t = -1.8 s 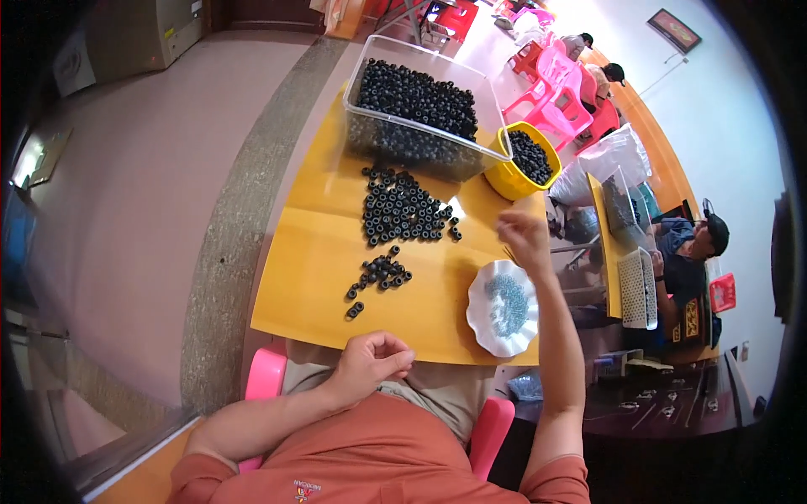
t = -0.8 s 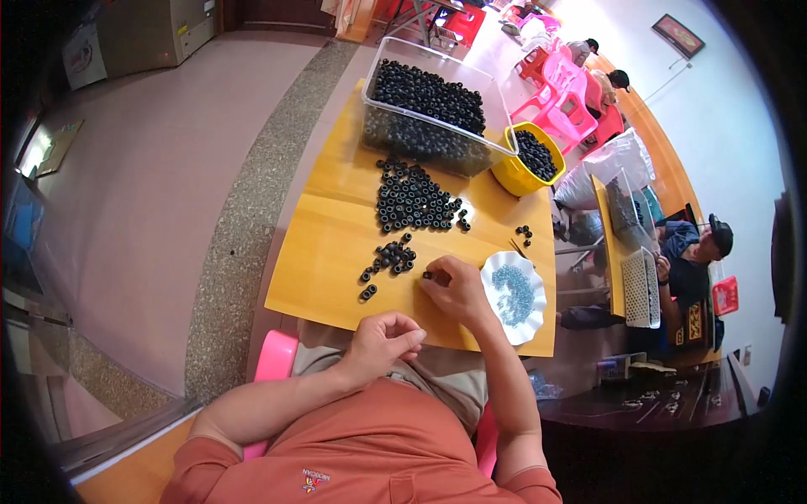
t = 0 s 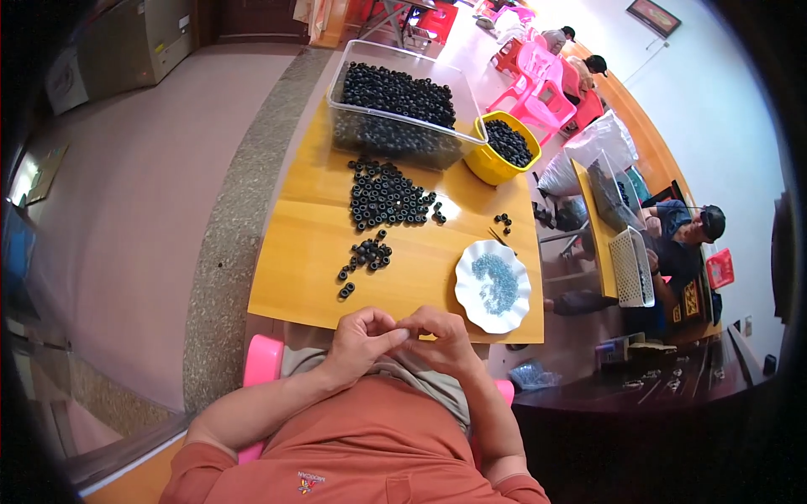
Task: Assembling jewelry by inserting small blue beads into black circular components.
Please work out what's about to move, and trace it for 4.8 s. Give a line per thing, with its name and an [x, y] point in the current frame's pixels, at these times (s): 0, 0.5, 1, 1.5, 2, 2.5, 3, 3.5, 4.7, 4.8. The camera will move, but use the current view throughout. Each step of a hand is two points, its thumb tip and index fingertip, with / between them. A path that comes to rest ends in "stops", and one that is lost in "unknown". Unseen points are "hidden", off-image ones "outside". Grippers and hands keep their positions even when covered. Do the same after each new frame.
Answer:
left hand: [401, 331]/[398, 328] [403, 338]/[399, 333] [403, 338]/[403, 330] [402, 338]/[402, 331] [404, 339]/[403, 332] [404, 339]/[405, 333] [405, 334]/[410, 332] [411, 341]/[416, 345] [407, 332]/[412, 334] [407, 332]/[411, 333]
right hand: [401, 340]/[404, 324] [409, 342]/[411, 331] [489, 298]/[492, 290] [486, 297]/[483, 294] [484, 298]/[488, 291] [486, 296]/[490, 292] [456, 328]/[460, 324] [417, 353]/[424, 345] [419, 338]/[415, 332] [419, 338]/[416, 331]

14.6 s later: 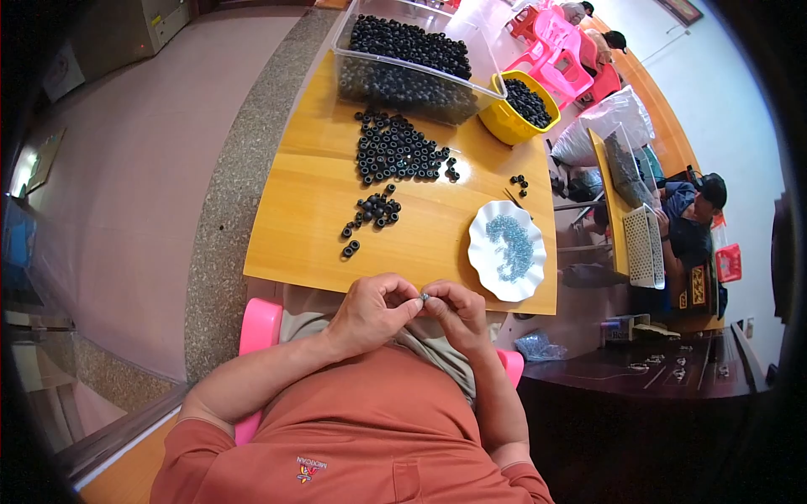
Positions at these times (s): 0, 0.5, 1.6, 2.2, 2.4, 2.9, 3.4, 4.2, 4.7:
right hand: [427, 301]/[425, 298] [425, 301]/[424, 294] [426, 304]/[421, 303] [428, 301]/[426, 303] [428, 302]/[428, 302] [426, 302]/[430, 298] [507, 246]/[508, 245] [505, 254]/[500, 252] [504, 252]/[501, 246]

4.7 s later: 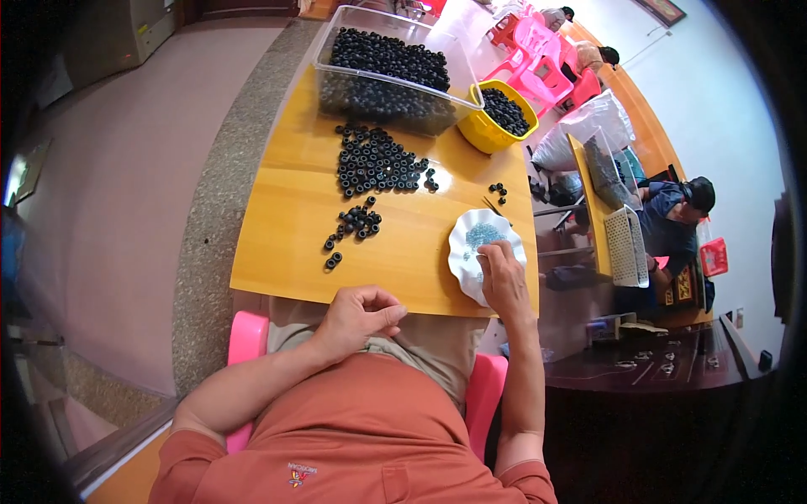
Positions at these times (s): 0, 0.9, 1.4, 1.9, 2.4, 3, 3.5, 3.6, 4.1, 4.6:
black ring component: [333, 238] [333, 238] [333, 238] [333, 238] hidden hidden [356, 227] [366, 233] [395, 257] [391, 271]
left hand: [400, 310]/[399, 311] [399, 311]/[403, 305] [398, 310]/[399, 305] [394, 303]/[395, 299] [402, 313]/[402, 305] [400, 311]/[398, 304] [399, 308]/[397, 302] [398, 306]/[395, 301] [393, 301]/[392, 297] [389, 296]/[388, 292]
right hand: [484, 260]/[481, 254] [413, 307]/[410, 303] [408, 309]/[405, 305] [411, 301]/[408, 292] [352, 245]/[339, 231] [349, 241]/[350, 238] [358, 234]/[353, 224] [368, 239]/[364, 231] [400, 262]/[394, 251] [397, 273]/[394, 265]

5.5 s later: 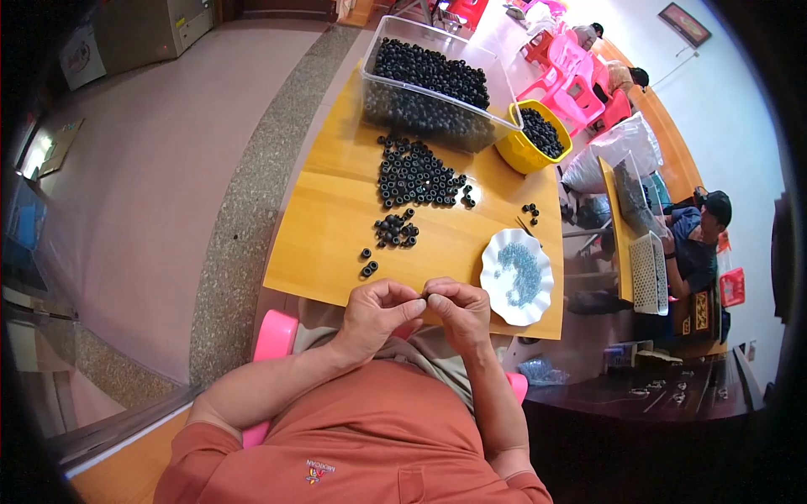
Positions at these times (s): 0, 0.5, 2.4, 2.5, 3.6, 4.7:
right hand: [432, 299]/[430, 293] [429, 302]/[429, 293] [422, 308]/[423, 293] [420, 309]/[423, 292] [418, 309]/[427, 286] [428, 304]/[433, 284]

